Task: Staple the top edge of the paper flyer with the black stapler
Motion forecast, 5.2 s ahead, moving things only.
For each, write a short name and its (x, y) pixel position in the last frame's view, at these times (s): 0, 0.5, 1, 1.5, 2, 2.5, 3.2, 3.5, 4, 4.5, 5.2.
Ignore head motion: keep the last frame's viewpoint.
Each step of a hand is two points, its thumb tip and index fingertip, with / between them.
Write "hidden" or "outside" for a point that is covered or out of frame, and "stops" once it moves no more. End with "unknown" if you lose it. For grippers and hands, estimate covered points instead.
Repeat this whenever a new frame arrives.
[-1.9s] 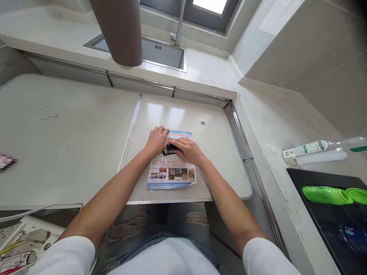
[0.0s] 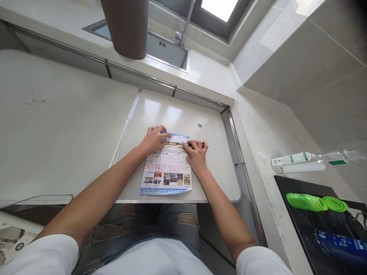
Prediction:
printed paper flyer: (167, 164) (169, 163) (171, 163) (196, 165) (192, 161) (145, 164) (168, 165) (173, 162) stops
black stapler with orange button: (195, 145) (207, 142) (178, 148) (203, 153) (199, 149) (154, 145) (176, 152) (182, 150) (182, 143) (176, 135) (176, 136)
left hand: (165, 139)/(171, 138) (167, 137)/(171, 135) (151, 119)/(154, 121) (142, 115)/(137, 126) (118, 105)/(122, 124) (100, 102)/(112, 123) (147, 121)/(135, 128) (166, 136)/(166, 138) (164, 139)/(165, 139) (164, 142)/(165, 137) (169, 139)/(164, 137)
right hand: (191, 152)/(181, 144) (210, 147)/(212, 130) (184, 154)/(178, 137) (220, 138)/(221, 131) (193, 132)/(196, 124) (146, 126)/(148, 116) (175, 133)/(176, 122) (184, 129)/(181, 127) (186, 147)/(185, 143) (179, 138)/(177, 133) (189, 131)/(189, 139)

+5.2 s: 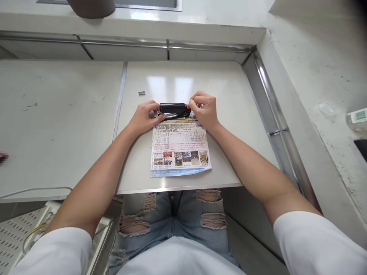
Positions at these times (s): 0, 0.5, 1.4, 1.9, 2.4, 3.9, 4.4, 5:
black stapler with orange button: (174, 111) (175, 111) (174, 108) (175, 105) (176, 107) (183, 122) stops
small strip of staples: hidden hidden hidden hidden (154, 107) (161, 104) (169, 102) (177, 99)
left hand: (166, 116)/(161, 116) (167, 114)/(162, 110) (153, 98)/(153, 95) (153, 93)/(161, 101) (156, 101)/(157, 103) (165, 107)/(162, 102) (169, 111)/(167, 111) (157, 100)/(154, 94)
right hand: (190, 100)/(193, 110) (187, 100)/(188, 106) (176, 112)/(175, 105) (172, 116)/(165, 114) (170, 120)/(165, 117) (185, 116)/(179, 116) (184, 116)/(167, 115) (185, 99)/(179, 101)

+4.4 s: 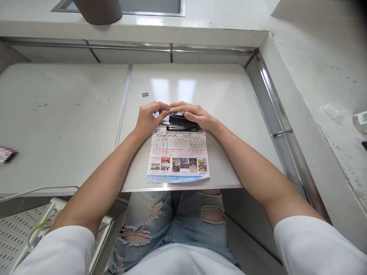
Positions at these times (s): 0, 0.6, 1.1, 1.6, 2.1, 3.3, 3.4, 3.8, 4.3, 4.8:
black stapler with orange button: (184, 123) (184, 123) (184, 123) (184, 123) (183, 122) (187, 111) (187, 111) (187, 112) (187, 112) (189, 109)
small strip of staples: (145, 95) (145, 95) (145, 95) (146, 99) (147, 104) (167, 114) (167, 114) hidden hidden hidden
small strip of staples: (171, 101) (179, 99) (205, 95) (209, 95) stops
left hand: (172, 111)/(170, 111) (160, 100)/(157, 95) (159, 108)/(159, 99) (148, 105)/(155, 103) (149, 103)/(150, 104) (170, 115)/(173, 115) stops
right hand: (186, 115)/(170, 115) (187, 100)/(181, 101) (206, 98)/(204, 96) (203, 89)/(201, 94) (183, 131)/(181, 118) (184, 114)/(183, 105) (183, 114)/(183, 106) (183, 115)/(183, 106) (183, 115)/(183, 107) (187, 111)/(187, 101)

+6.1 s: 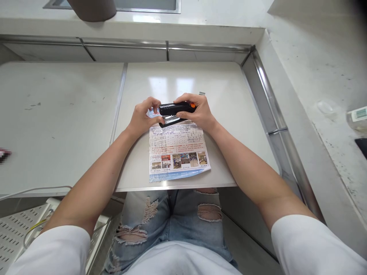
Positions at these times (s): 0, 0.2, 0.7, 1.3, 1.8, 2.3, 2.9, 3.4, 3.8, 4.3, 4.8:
printed paper flyer: (178, 146) (178, 146) (168, 138) (168, 133) (170, 136) (171, 137) (173, 139) (174, 140) (204, 133) (204, 133) (197, 134)
black stapler with orange button: (177, 112) (185, 97) (203, 93) (198, 100) (196, 99) (196, 100) (207, 88) (176, 115) (205, 113) (208, 114) (204, 115)
left hand: (168, 115)/(159, 108) (161, 108)/(161, 101) (153, 106)/(159, 103) (150, 105)/(156, 103) (153, 107)/(157, 106) (153, 108)/(158, 107) (159, 111)/(162, 108) (145, 107)/(154, 106) (145, 109)/(154, 108) (143, 107)/(152, 107) (143, 107)/(151, 106)
right hand: (174, 115)/(175, 103) (182, 100)/(185, 93) (203, 93)/(202, 87) (192, 94)/(187, 92) (187, 95)/(181, 95) (184, 103)/(180, 103) (210, 93)/(208, 86) (176, 123)/(181, 118) (205, 122)/(204, 115) (221, 91)/(225, 100) (200, 101)/(197, 92)

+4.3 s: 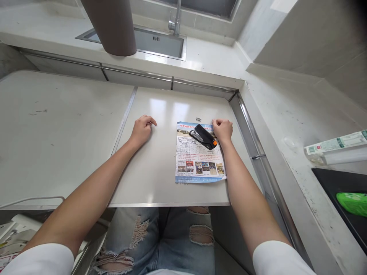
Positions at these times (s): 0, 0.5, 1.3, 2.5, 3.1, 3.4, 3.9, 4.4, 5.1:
printed paper flyer: (199, 153) (193, 153) (176, 154) stops
black stapler with orange button: (203, 137) (200, 137) (155, 135) (180, 134) (178, 136) (178, 137) (179, 137) (178, 137) (180, 132)
small strip of staples: (198, 119) (196, 118) (154, 115) stops
left hand: (148, 125)/(156, 127) (148, 125)/(156, 126) (132, 120)/(138, 119) (162, 132)/(166, 129) (169, 141)/(163, 137) (169, 142)/(161, 138) (169, 143)/(164, 138) (169, 143)/(162, 139) (168, 130)/(166, 128)
right hand: (214, 120)/(217, 127) (197, 125)/(195, 118) (182, 112)/(184, 122) (181, 141)/(177, 133) (182, 135)/(181, 130) (196, 127)/(193, 135) (195, 130)/(194, 138) (193, 133)/(205, 135) (181, 135)/(178, 130)

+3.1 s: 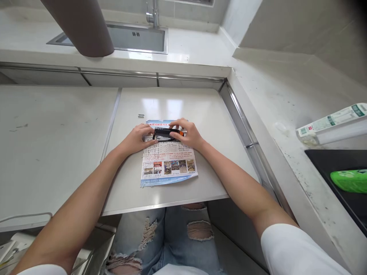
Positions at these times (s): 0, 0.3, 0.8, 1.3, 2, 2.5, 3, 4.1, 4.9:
black stapler with orange button: (169, 134) (169, 135) (170, 135) (169, 135) (169, 130) (170, 128) (175, 122) (175, 129) (175, 129)
small strip of staples: hidden hidden hidden hidden hidden hidden hidden (154, 133) (196, 116)
left hand: (160, 141)/(154, 138) (160, 142)/(151, 139) (160, 143)/(154, 139) (159, 143)/(152, 140) (156, 130)/(155, 129) (151, 123)/(155, 125) (147, 120)/(149, 122) (153, 132)/(154, 144) (149, 123)/(149, 116)
right hand: (171, 133)/(170, 129) (184, 123)/(183, 132) (184, 127)/(184, 135) (183, 129)/(195, 131) (171, 134)/(167, 129) (169, 134)/(162, 130) (174, 126)/(174, 121) (163, 146)/(156, 144) (194, 114)/(194, 116)

